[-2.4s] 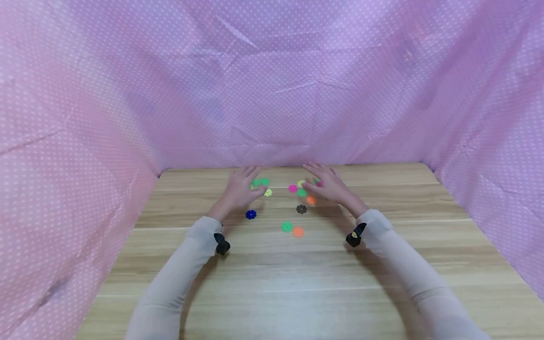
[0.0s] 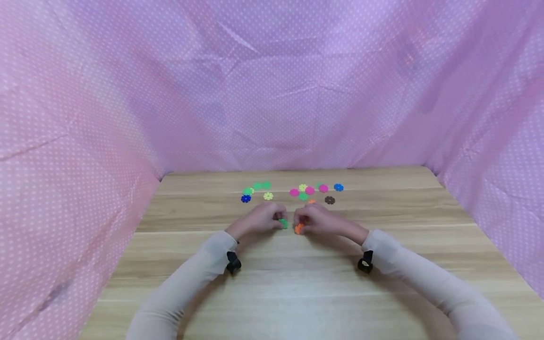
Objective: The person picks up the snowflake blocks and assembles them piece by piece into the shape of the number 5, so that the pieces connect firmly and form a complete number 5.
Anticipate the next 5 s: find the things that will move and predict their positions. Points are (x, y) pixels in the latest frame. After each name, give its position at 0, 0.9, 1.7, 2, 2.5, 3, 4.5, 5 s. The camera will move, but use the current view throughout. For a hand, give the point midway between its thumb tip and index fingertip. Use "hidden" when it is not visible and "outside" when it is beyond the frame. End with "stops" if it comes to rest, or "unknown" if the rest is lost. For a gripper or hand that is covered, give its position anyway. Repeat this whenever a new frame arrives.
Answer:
green snowflake block: (283, 223) (281, 188) (282, 178) stops
orange snowflake block: (298, 229) (296, 184) (290, 175) (290, 176) (289, 177) (289, 179) (291, 180) (288, 182)
left hand: (283, 227) (278, 186) (279, 176) (281, 177) (281, 178) (281, 180) stops
right hand: (296, 232) (296, 184) (290, 175) (290, 177) (290, 178) (290, 181) (293, 181) (289, 184)

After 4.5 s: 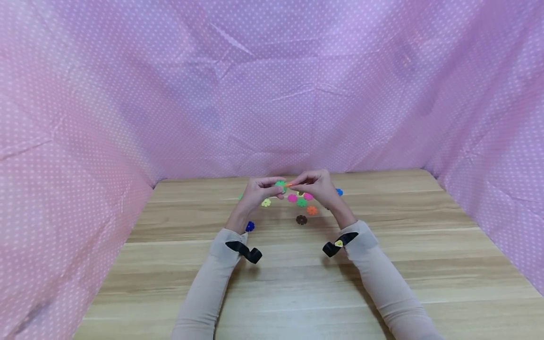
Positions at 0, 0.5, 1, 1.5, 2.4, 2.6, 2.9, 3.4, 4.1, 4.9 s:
green snowflake block: (280, 185) (279, 187) (272, 190) (268, 191) (271, 185) stops
orange snowflake block: (289, 185) (285, 188) (280, 189) (275, 190) (279, 186) stops
brown snowflake block: (302, 219) (302, 219) (302, 219) (301, 220) (300, 219) (299, 218) (298, 217) (292, 187) (287, 184) (288, 185)
left hand: (282, 185) (280, 188) (272, 189) (268, 192) (271, 185) stops
right hand: (291, 186) (287, 190) (290, 205) (297, 218) (298, 220) (298, 219) (297, 216) (292, 188) (288, 183) (288, 184)

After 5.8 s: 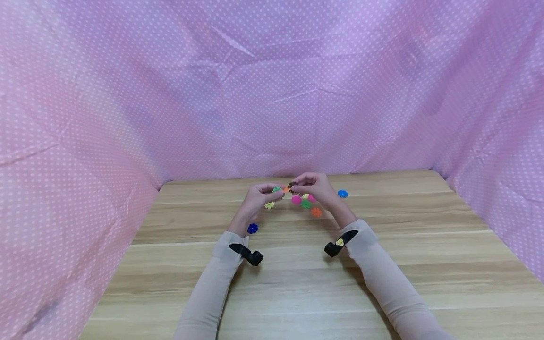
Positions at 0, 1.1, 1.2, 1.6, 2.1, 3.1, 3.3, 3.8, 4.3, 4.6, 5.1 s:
green snowflake block: (276, 190) (277, 200) (276, 202) (273, 204) (267, 202) (265, 198) (265, 197) (266, 199) stops
orange snowflake block: (286, 190) (284, 193) hidden hidden hidden (271, 196) stops
brown snowflake block: (292, 187) (289, 188) (288, 189) (285, 193) (280, 188) (274, 183) (274, 182) (275, 184) (278, 188) stops
orange snowflake block: (316, 212) (316, 212) (316, 212) (316, 212) (316, 212) (315, 212) (314, 212) (315, 211) (306, 200) (298, 188) (291, 187)
right hand: (291, 186) (288, 186) (287, 186) (287, 190) (301, 198) (314, 215) (314, 214) (314, 214) (306, 200) (298, 189) (291, 186)

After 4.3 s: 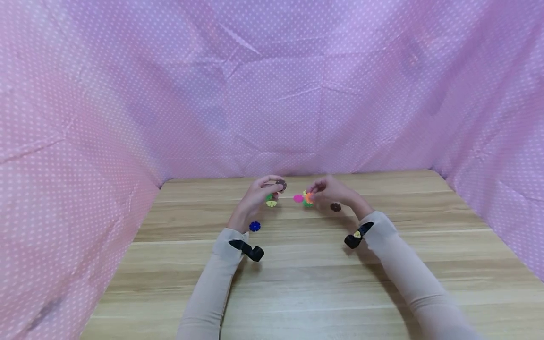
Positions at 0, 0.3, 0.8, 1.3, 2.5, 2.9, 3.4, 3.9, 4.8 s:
orange snowflake block: (308, 196) (300, 185) (293, 183) (290, 183) (288, 183) (287, 182) stops
right hand: (308, 197) (300, 185) (294, 183) (290, 183) (289, 184) (291, 182) (325, 195) (332, 203) (331, 204)

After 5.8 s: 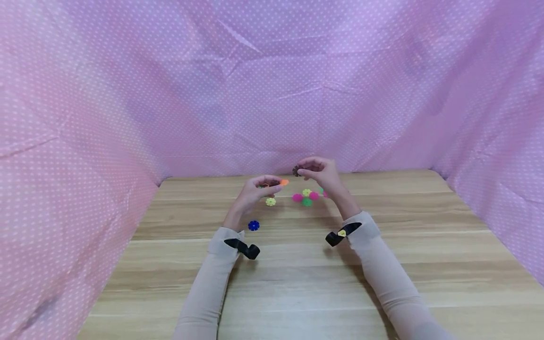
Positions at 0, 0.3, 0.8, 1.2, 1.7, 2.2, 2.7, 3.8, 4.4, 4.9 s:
orange snowflake block: (284, 182) (283, 181) (284, 181) (283, 181) (282, 181) (283, 181) (282, 181) (269, 173) stops
brown snowflake block: (296, 171) (293, 174) (290, 176) (289, 177) (288, 176) (288, 177) (287, 177) (272, 166) stops
left hand: (278, 185) (278, 185) (278, 184) (279, 182) (279, 182) (279, 183) (280, 182) (267, 170) stops
right hand: (297, 168) (294, 173) (292, 175) (290, 176) (288, 174) (288, 176) (287, 175) (284, 189) (264, 222) (251, 229)

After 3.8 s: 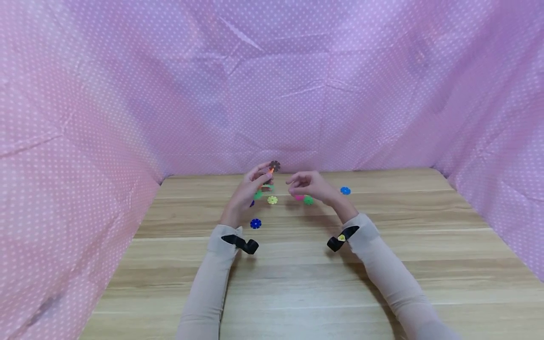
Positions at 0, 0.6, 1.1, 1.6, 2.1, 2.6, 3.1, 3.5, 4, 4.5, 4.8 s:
green snowflake block: (258, 195) (257, 194) (258, 196) (258, 196) (267, 199) (277, 189) (272, 192) stops
orange snowflake block: hidden (260, 187) (262, 188) (264, 189) (272, 191) (277, 181) (275, 183) stops
brown snowflake block: hidden (264, 179) (265, 181) (268, 183) (276, 184) (277, 174) (277, 176) (274, 174) stops
dark blue snowflake block: (256, 223) (256, 223) (256, 223) (260, 226) (279, 216) (289, 182) (283, 189) (279, 189) stops
right hand: (287, 188) (267, 222) (254, 229) (256, 230) (277, 215) (288, 183) (282, 190) (279, 191) (278, 190) stops

